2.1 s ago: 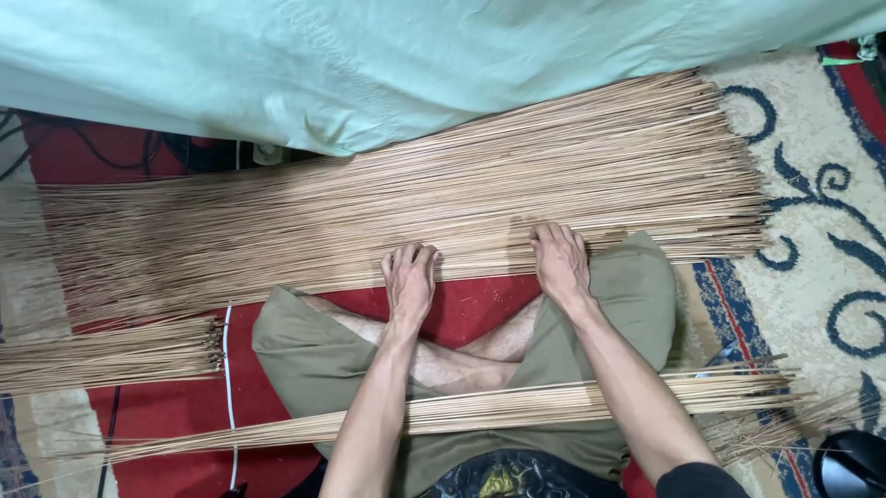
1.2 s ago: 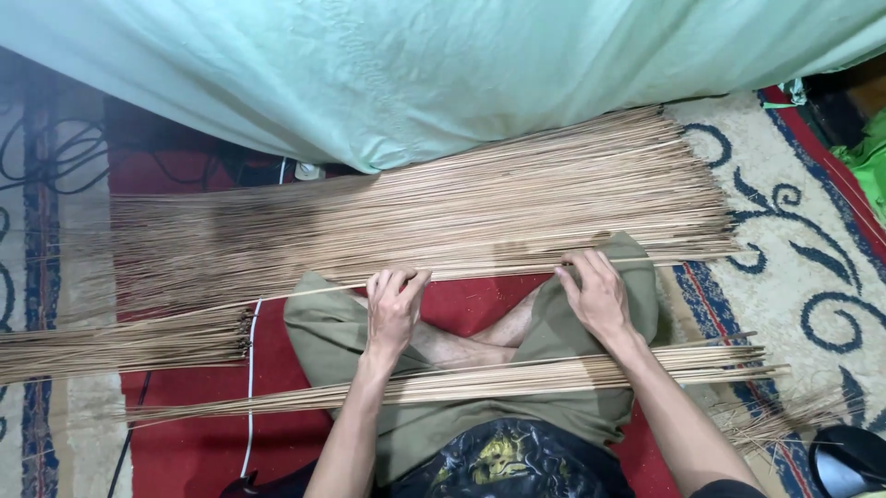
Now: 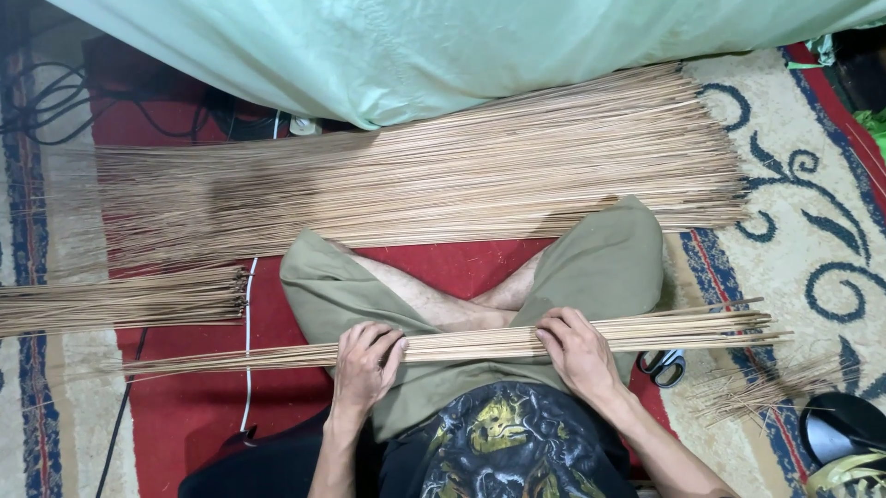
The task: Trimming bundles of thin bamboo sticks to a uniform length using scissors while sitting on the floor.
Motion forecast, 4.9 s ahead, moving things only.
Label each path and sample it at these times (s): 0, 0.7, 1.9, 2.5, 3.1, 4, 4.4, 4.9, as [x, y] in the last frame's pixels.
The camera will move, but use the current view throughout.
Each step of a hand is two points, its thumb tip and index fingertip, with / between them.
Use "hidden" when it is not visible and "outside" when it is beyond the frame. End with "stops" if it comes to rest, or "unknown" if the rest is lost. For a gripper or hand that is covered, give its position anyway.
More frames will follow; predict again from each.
left hand: [405, 342]/[402, 333] [453, 275]/[446, 264] [417, 251]/[417, 253] [440, 231]/[429, 242] [422, 201]/[419, 196] [425, 203]/[425, 196] [426, 193]/[427, 190] [413, 255]/[418, 246]
right hand: [540, 335]/[539, 326] [521, 255]/[519, 249] [517, 239]/[516, 237] [516, 238]/[514, 237] [533, 189]/[531, 184] [534, 184]/[536, 184] [534, 182]/[533, 180] [556, 239]/[557, 232]

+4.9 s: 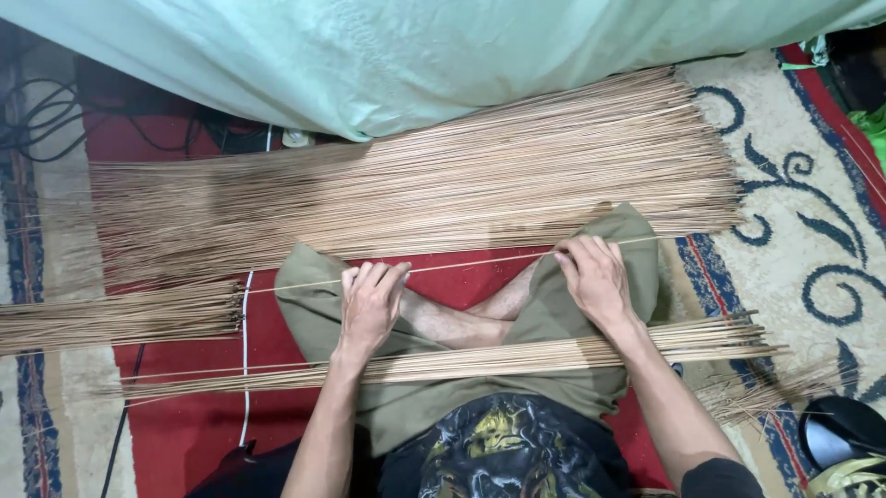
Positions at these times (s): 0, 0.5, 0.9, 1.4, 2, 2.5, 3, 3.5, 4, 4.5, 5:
single thin bamboo stick: [471, 263] [440, 345] [439, 355] hidden hidden hidden hidden hidden hidden hidden hidden
left hand: [408, 277]/[412, 267] [418, 354]/[419, 351] [424, 363]/[425, 362] [424, 358]/[425, 355] [442, 254]/[430, 264] [425, 234]/[427, 232] [432, 227]/[431, 221] [433, 231]/[434, 231] [427, 304]/[427, 299] [408, 364]/[413, 360] [412, 370]/[414, 365]
right hand: [554, 257]/[555, 249] [601, 337]/[606, 332] [611, 345]/[610, 338] [598, 347]/[601, 334] [522, 257]/[522, 248] [525, 215]/[523, 210] [522, 210]/[525, 210] [543, 214]/[546, 211] [568, 277]/[570, 273] [564, 349]/[566, 343] [566, 352]/[566, 347]

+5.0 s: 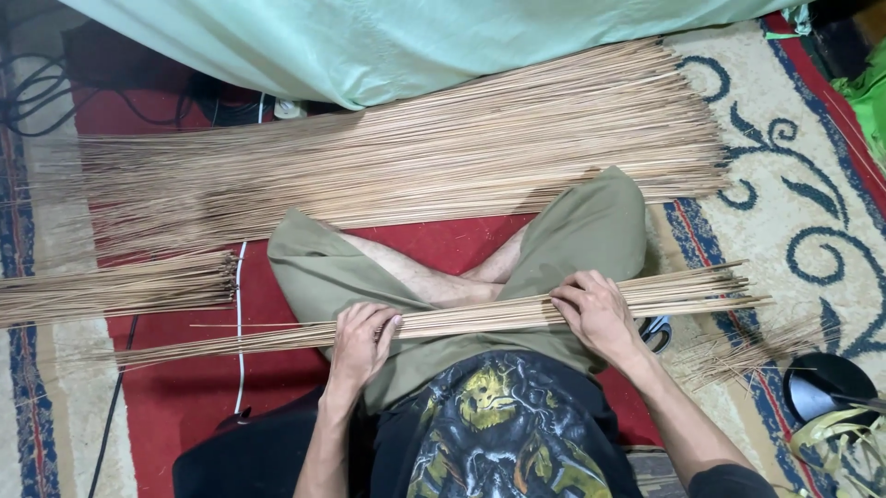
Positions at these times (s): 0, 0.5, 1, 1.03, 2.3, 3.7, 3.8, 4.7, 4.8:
left hand: [401, 320]/[403, 316] [416, 333]/[405, 317] [430, 260]/[424, 245] [430, 252]/[425, 237] [417, 180]/[416, 177] [406, 329]/[410, 317] [408, 333]/[410, 324] [422, 243]/[421, 240] [425, 234]/[424, 225]
right hand: [553, 302]/[552, 298] [538, 324]/[535, 303] [523, 247]/[521, 234] [522, 238]/[520, 226] [513, 163]/[514, 162] [536, 318]/[528, 307] [533, 321]/[526, 309] [520, 238]/[519, 227] [518, 224]/[515, 209]

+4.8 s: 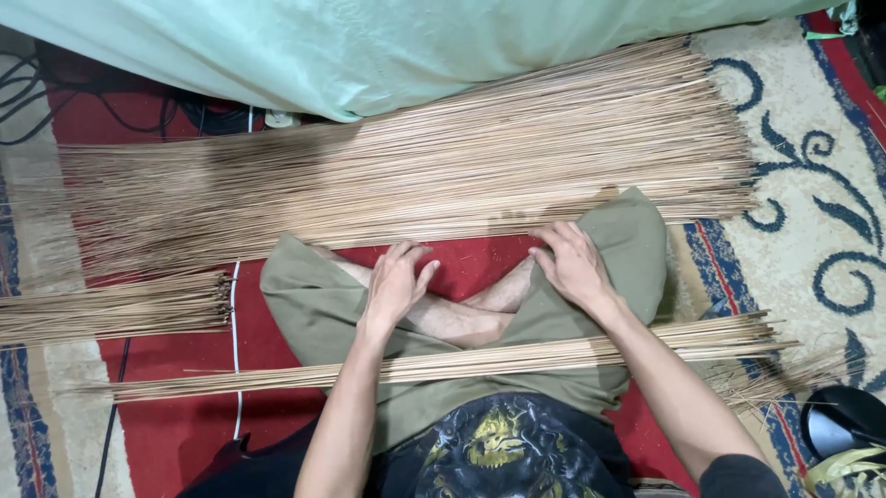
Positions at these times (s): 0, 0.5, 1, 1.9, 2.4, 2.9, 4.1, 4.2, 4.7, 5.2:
single thin bamboo stick: hidden hidden hidden hidden [513, 295] [493, 372] hidden hidden hidden hidden
left hand: [434, 265]/[433, 253] [441, 233]/[436, 208] [439, 224]/[437, 208] [437, 219]/[442, 214] [432, 308]/[435, 302] [427, 382]/[428, 380] [433, 358]/[429, 347] [439, 337]/[434, 325] [442, 254]/[437, 234] [434, 236]/[432, 222]
right hand: [534, 253]/[532, 237] [521, 215]/[517, 205] [523, 205]/[524, 206] [535, 206]/[532, 202] [569, 294]/[566, 288] [566, 371]/[564, 366] [553, 355]/[551, 344] [548, 337]/[546, 326] [521, 235]/[520, 225] [520, 216]/[517, 215]

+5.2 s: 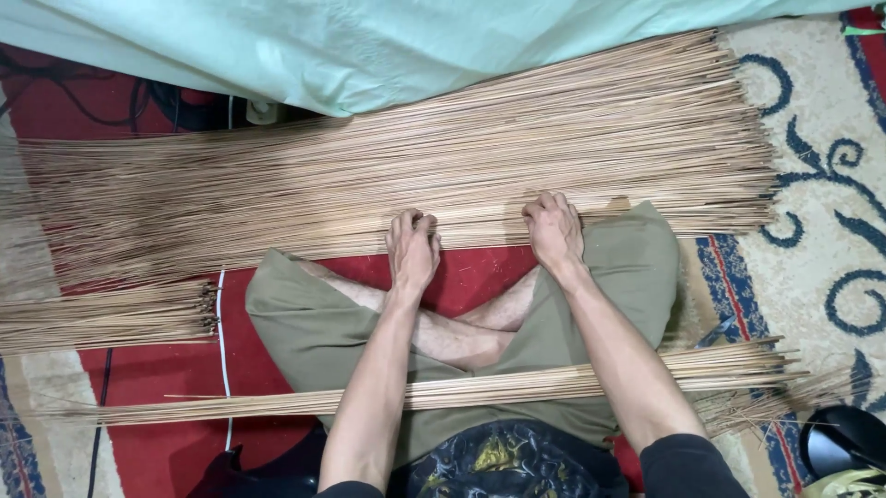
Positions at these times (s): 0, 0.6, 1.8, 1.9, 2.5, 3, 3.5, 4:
left hand: [437, 238]/[435, 223] [428, 223]/[433, 220] [413, 408]/[412, 402] [412, 416]/[412, 410] [421, 407]/[419, 401] [445, 283]/[442, 275] [433, 250]/[434, 244] [439, 244]/[435, 243]
right hand: [529, 219]/[525, 218] [530, 214]/[530, 211] [617, 382]/[613, 372] [621, 391]/[618, 380] [609, 387]/[604, 374] [531, 275]/[530, 269] [526, 243]/[524, 239] [526, 230]/[529, 229]

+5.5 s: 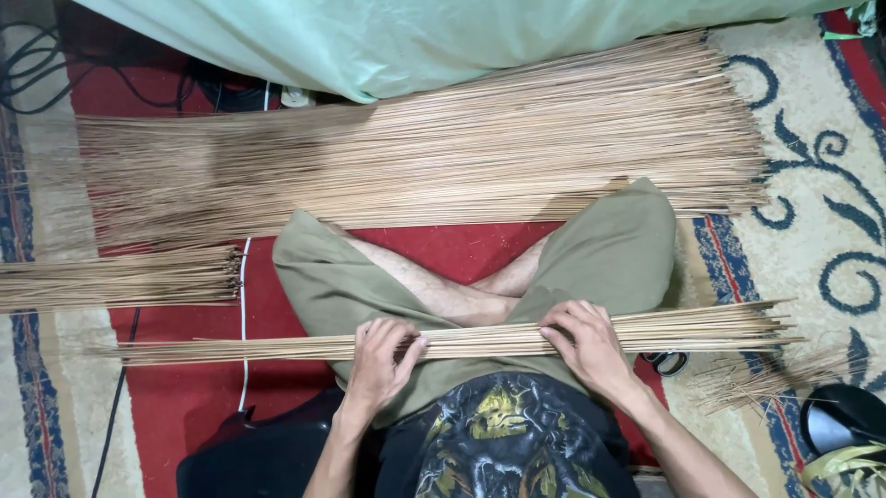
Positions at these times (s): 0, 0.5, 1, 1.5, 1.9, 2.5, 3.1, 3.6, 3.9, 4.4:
left hand: [425, 342]/[416, 336] [449, 269]/[445, 260] [438, 210]/[434, 198] [442, 200]/[436, 180] [437, 188]/[435, 188] [445, 226]/[451, 220] [428, 337]/[428, 327] [442, 301]/[441, 298] [442, 239]/[440, 230] [439, 224]/[436, 208]
right hand: [542, 332]/[542, 329] [539, 265]/[537, 263] [539, 191]/[538, 185] [540, 178]/[541, 178] [541, 171]/[541, 169] [570, 215]/[566, 211] [560, 332]/[559, 325] [554, 300]/[556, 292] [538, 231]/[540, 226] [531, 213]/[529, 210]

